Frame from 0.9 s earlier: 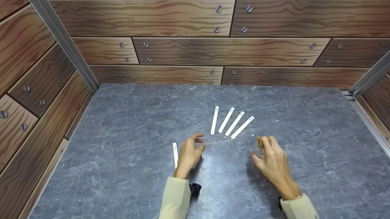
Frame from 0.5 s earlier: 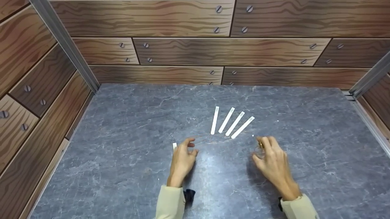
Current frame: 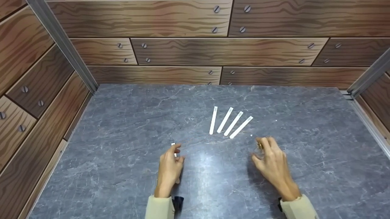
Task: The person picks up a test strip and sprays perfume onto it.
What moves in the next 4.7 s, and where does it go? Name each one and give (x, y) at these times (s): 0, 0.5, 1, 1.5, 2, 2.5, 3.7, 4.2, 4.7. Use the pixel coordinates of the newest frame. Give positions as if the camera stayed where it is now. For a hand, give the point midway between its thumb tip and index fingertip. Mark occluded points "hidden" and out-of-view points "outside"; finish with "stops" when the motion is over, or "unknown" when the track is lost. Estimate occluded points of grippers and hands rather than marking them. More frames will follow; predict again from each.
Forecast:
white paper test strip: (175, 158) (175, 158) (175, 158) (175, 162) (173, 163) (176, 163) (186, 158) (200, 156) (206, 156)
left hand: (188, 152) (183, 158) (181, 162) (182, 163) (180, 164) (181, 165) (191, 166) (204, 166) (211, 167)

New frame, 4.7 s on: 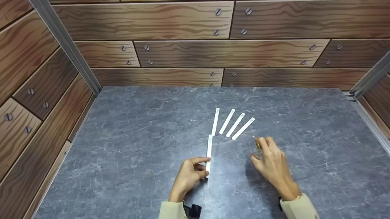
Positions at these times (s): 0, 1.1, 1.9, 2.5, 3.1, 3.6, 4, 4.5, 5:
white paper test strip: (209, 156) (227, 159) (232, 160) (231, 160) (231, 159) (232, 159) (227, 156) (220, 148) (213, 139)
left hand: (214, 168) (230, 171) (235, 172) (234, 172) (234, 172) (234, 172) (232, 170) (226, 161) (220, 151)

